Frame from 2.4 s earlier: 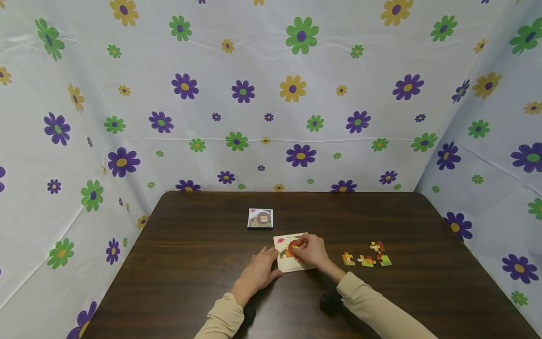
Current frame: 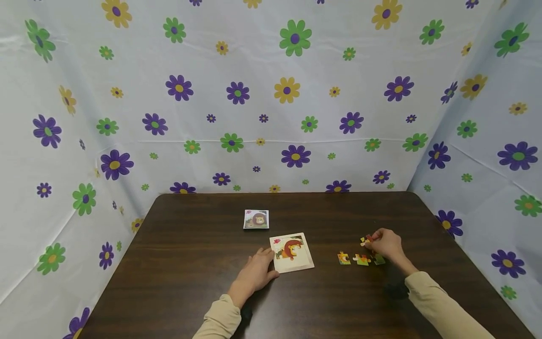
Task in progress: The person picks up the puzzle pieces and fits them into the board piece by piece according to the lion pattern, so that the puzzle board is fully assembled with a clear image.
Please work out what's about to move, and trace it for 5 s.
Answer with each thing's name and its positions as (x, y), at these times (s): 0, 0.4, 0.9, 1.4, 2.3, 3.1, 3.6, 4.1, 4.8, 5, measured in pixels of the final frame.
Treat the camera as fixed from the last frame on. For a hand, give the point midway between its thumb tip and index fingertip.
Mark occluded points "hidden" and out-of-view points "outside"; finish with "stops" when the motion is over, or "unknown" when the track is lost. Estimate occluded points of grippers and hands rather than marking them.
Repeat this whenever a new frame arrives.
red-brown mane puzzle piece: (367, 241) (357, 231) (326, 232) (301, 244) (301, 247) stops
right hand: (373, 245) (361, 234) (329, 233) (302, 246) (302, 249) (300, 252) (298, 252) (302, 250) (343, 258) (344, 259)

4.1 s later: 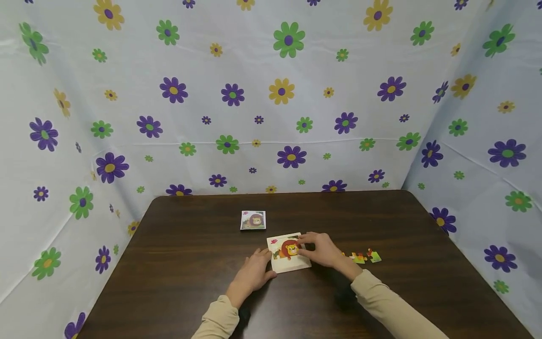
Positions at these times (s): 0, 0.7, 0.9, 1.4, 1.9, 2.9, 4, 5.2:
orange and green puzzle piece: (340, 256) (340, 256) (340, 256) (336, 255) (331, 252) (321, 248) (281, 260) (279, 261)
right hand: (299, 250) (339, 257) (341, 258) (338, 257) (329, 254) (323, 246) (283, 261) (279, 265)

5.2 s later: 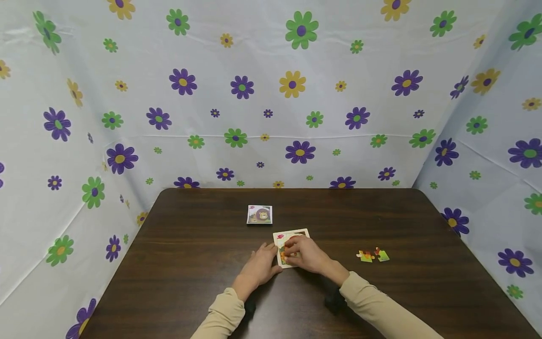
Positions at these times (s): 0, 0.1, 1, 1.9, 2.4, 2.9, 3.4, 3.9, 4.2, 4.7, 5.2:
orange, red and green puzzle piece: (365, 256) (365, 256) (365, 256) (365, 256) (365, 256) (365, 255) (364, 254) (365, 254) (364, 254) (349, 244) (312, 250)
right hand: (285, 260) (284, 260) (288, 261) (319, 248) (357, 254) (369, 258) (368, 259) (368, 258) (368, 258) (354, 246) (315, 246)

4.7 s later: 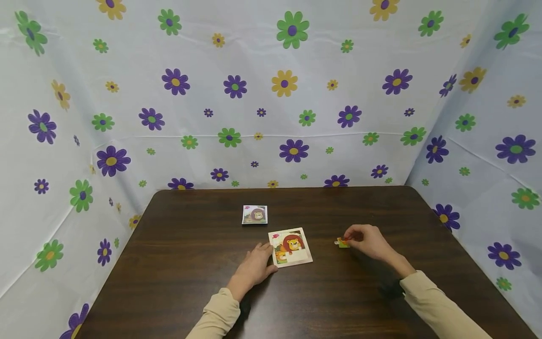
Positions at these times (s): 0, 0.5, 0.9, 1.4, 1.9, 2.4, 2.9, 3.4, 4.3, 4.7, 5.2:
orange, red and green puzzle piece: (343, 242) (307, 248) (292, 255) stops
green puzzle piece with red tab: (375, 250) (375, 250) (375, 250) (375, 250) (375, 250) (375, 250) (375, 250) (375, 250) (375, 250) (370, 246) (365, 244)
right hand: (348, 243) (310, 244) (294, 253) (293, 253) (292, 255) (292, 255) (292, 256) (291, 253) (373, 248) (373, 251) (366, 245)

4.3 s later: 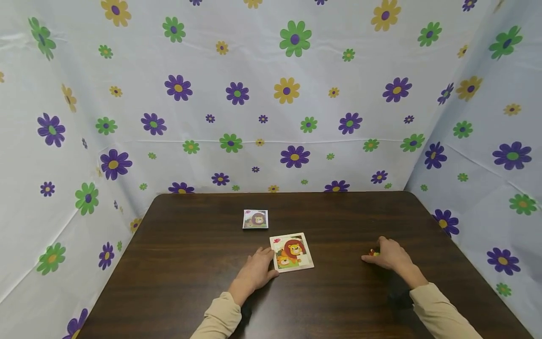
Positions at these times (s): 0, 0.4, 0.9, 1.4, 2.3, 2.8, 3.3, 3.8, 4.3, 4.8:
green puzzle piece with red tab: (374, 253) (372, 251) (366, 249) (335, 241) (305, 256) stops
right hand: (374, 253) (374, 256) (367, 249) (337, 240) (305, 257) (304, 258) (305, 261) stops

